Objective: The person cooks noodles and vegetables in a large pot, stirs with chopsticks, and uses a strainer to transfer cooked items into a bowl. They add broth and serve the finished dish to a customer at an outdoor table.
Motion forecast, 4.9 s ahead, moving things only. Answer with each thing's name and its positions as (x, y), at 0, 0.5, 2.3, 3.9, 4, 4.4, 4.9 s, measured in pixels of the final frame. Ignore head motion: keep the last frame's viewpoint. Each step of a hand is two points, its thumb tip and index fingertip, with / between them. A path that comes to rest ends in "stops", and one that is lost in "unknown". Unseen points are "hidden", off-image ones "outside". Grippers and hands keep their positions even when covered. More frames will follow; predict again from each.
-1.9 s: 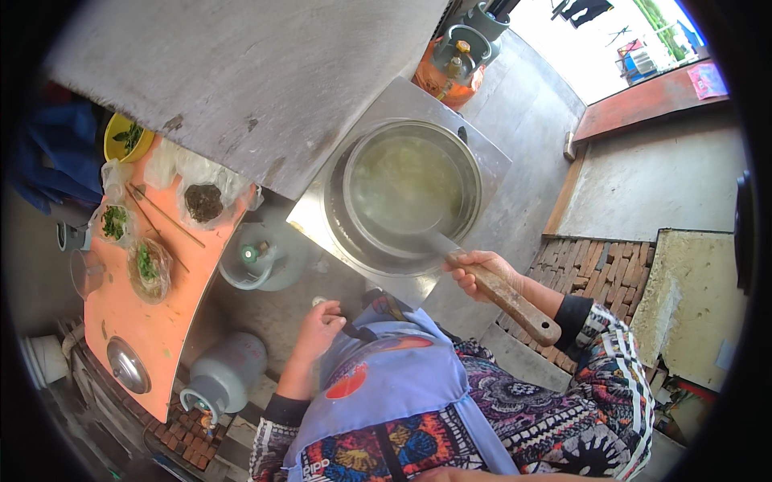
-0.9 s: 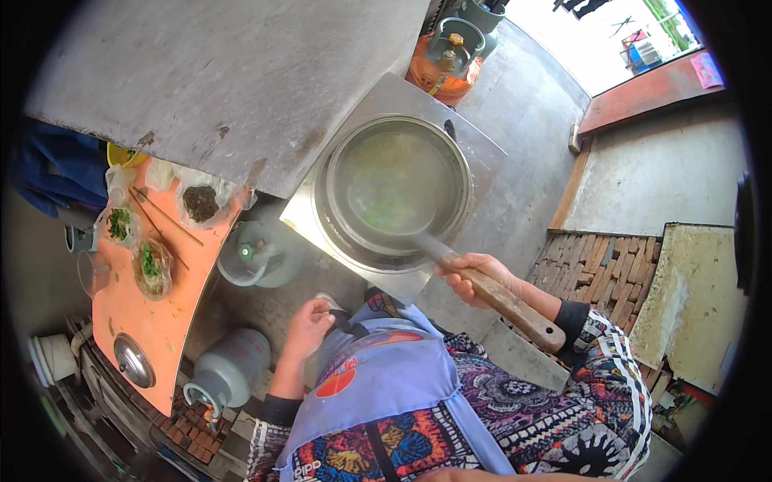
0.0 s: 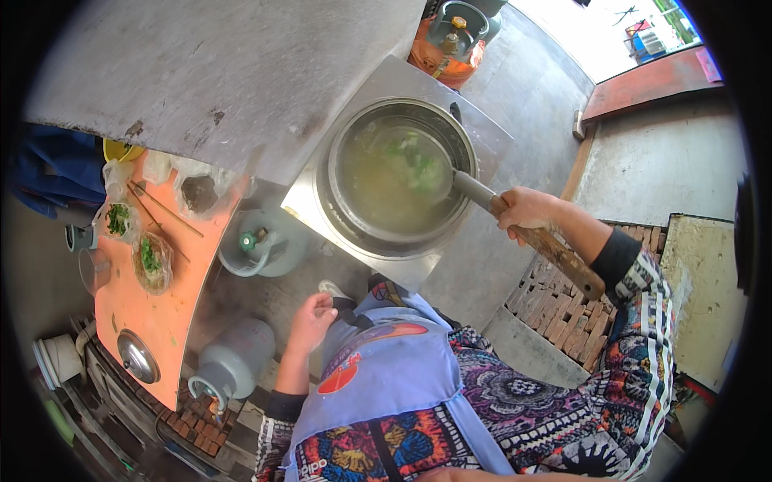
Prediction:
mesh strainer with wooden handle: (410, 166) (391, 177) (398, 175) (164, 256) (157, 252) (140, 265) (137, 266)
left hand: (335, 312)/(329, 296) (334, 312)/(327, 295) (331, 316)/(324, 299) (241, 348)/(238, 332) (235, 346)/(232, 329) (204, 331)/(209, 311) (163, 311)/(195, 274)
right hand: (504, 225)/(504, 222) (486, 258)/(473, 259) (481, 275)/(470, 271) (251, 350)/(251, 335) (237, 336)/(237, 321) (213, 318)/(198, 289) (209, 314)/(188, 288)

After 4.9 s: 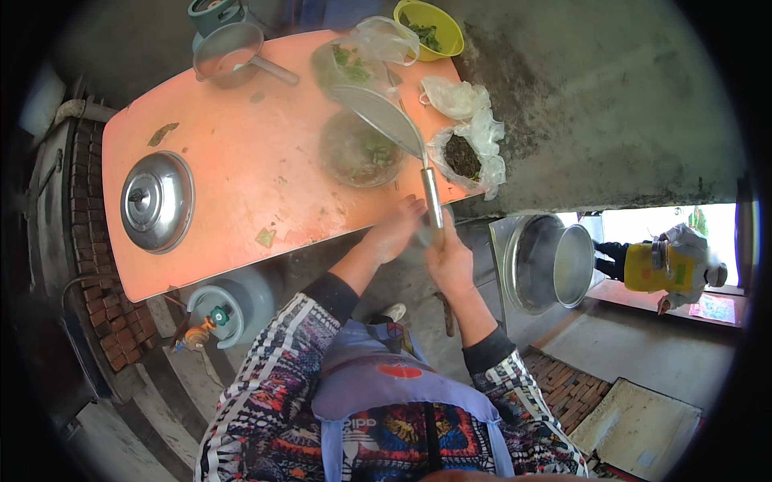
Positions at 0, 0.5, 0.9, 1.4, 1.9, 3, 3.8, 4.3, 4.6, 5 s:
mesh strainer with wooden handle: (379, 119) (519, 153) (599, 271) (581, 272) (590, 275) (588, 281) (546, 252) (358, 153) (309, 72) (156, 121)
left hand: (414, 198)/(423, 196) (390, 252)/(391, 246) (366, 268)/(363, 263) (395, 266)/(391, 262) (417, 266)/(410, 261) (422, 280)/(416, 274) (422, 301)/(417, 285) (388, 252)/(394, 230) (364, 298)/(357, 273) (225, 226)/(222, 222)
right hand: (434, 246)/(452, 208) (483, 300)/(486, 283) (539, 339)/(552, 328) (552, 325)/(548, 325) (557, 335)/(550, 328) (554, 344)/(547, 336) (521, 351)/(511, 333) (402, 281)/(423, 242) (334, 242)/(335, 219) (422, 208)/(418, 205)

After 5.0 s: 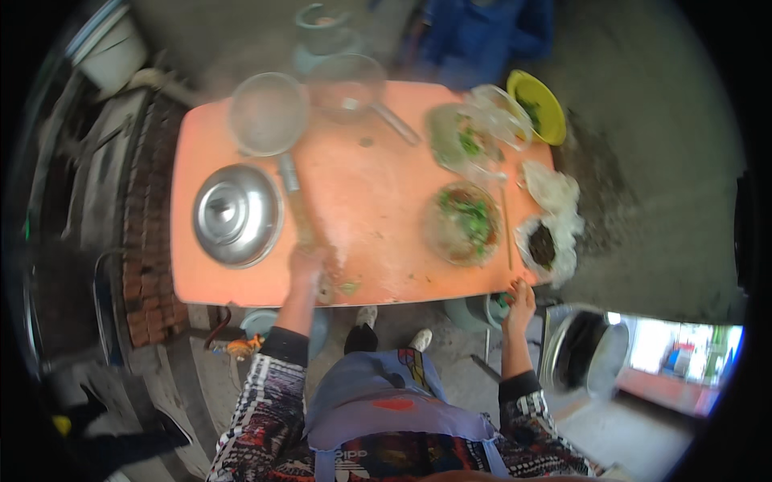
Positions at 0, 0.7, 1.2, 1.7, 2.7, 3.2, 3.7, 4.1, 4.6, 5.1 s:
bowl of noodle soup: (462, 224) (461, 226) (499, 281) (569, 447) (680, 363) (695, 342) (707, 309) (707, 279) (703, 254) (699, 243)
left hand: (324, 252)/(320, 246) (405, 180)/(436, 198) (434, 236)/(464, 246) (565, 431)/(561, 420) (694, 334)/(682, 342) (705, 318)/(696, 327) (714, 288)/(707, 296) (712, 260)/(707, 268) (707, 241)/(703, 247) (703, 232)/(699, 236)
right hand: (522, 280)/(516, 275) (512, 235)/(481, 229) (549, 301)/(511, 277) (583, 456)/(568, 432) (678, 379)/(673, 365) (693, 358)/(688, 347) (707, 322)/(702, 313) (709, 291)/(704, 284) (705, 264)/(700, 258) (701, 252)/(697, 247)

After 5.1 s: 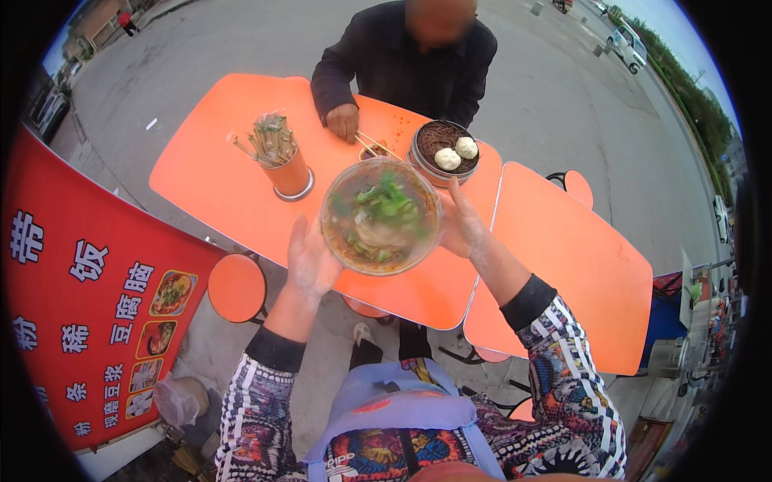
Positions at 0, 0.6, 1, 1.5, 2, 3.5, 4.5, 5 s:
bowl of noodle soup: (381, 217) (370, 218) (366, 208) (358, 177) (358, 177) hidden hidden hidden
left hand: (297, 215)/(342, 199) (302, 213)/(337, 208) (298, 188)/(334, 190) (316, 264)/(317, 258) (579, 207)/(590, 214) outside outside outside
right hand: (457, 179)/(413, 191) (426, 189)/(395, 202) unknown

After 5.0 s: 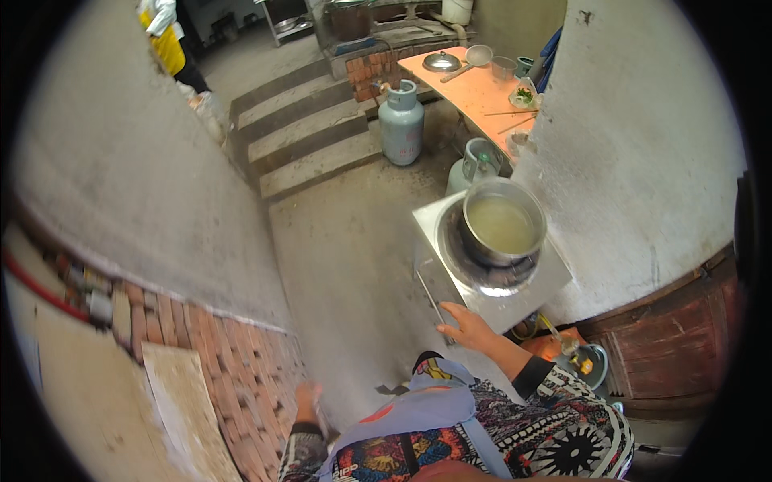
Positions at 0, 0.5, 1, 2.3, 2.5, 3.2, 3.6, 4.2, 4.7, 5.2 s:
yellow patterned dish: hidden (137, 54) (137, 54) (190, 42) (191, 46) (232, 5) (217, 11) (173, 39) (136, 74) (109, 109)
left hand: (322, 385)/(320, 385) (257, 287)/(256, 293) (287, 114)/(283, 116) (205, 14)/(205, 16) (210, 16)/(203, 20) (233, 9)/(232, 15) (204, 18)/(206, 25) (164, 53)/(164, 57) (136, 77)/(135, 81) (119, 98)/(119, 101)
right hand: (441, 326)/(446, 302) (358, 143)/(365, 138) (345, 85)/(349, 82) (276, 22)/(277, 22) (272, 14)/(274, 15) (245, 6)/(245, 9) (226, 10)/(225, 13) (179, 34)/(178, 38) (140, 70)/(139, 73) (111, 103)/(110, 106)

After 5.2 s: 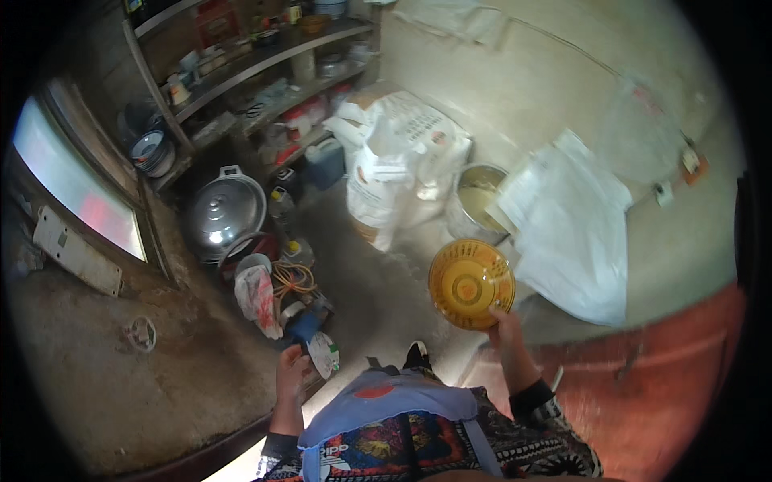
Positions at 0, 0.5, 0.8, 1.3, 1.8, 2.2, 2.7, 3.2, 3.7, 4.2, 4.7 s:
yellow patterned dish: (472, 284) (383, 76) (347, 25) (338, 22) (331, 22) (331, 22) (331, 22) hidden hidden hidden hidden
small clear plastic bag: hidden (282, 92) (282, 92) (282, 92) (282, 92) (278, 96) (237, 155) (249, 327) (275, 480) (183, 444) (152, 421)
left hand: (305, 358)/(299, 348) (264, 290)/(260, 287) (252, 259)/(239, 256) (236, 197)/(234, 200) (256, 163)/(255, 164) (264, 154)/(261, 157) (240, 179)/(243, 179) (261, 342)/(262, 335) outside outside outside
right hand: (493, 306)/(487, 296) (402, 84)/(398, 88) (359, 29)/(356, 33) (349, 18)/(349, 20) (298, 107)/(299, 103) (287, 112)/(291, 110) (259, 168)/(255, 166) (266, 321)/(269, 326) (273, 460)/(275, 459) (188, 424)/(189, 424) (167, 400)/(168, 402)

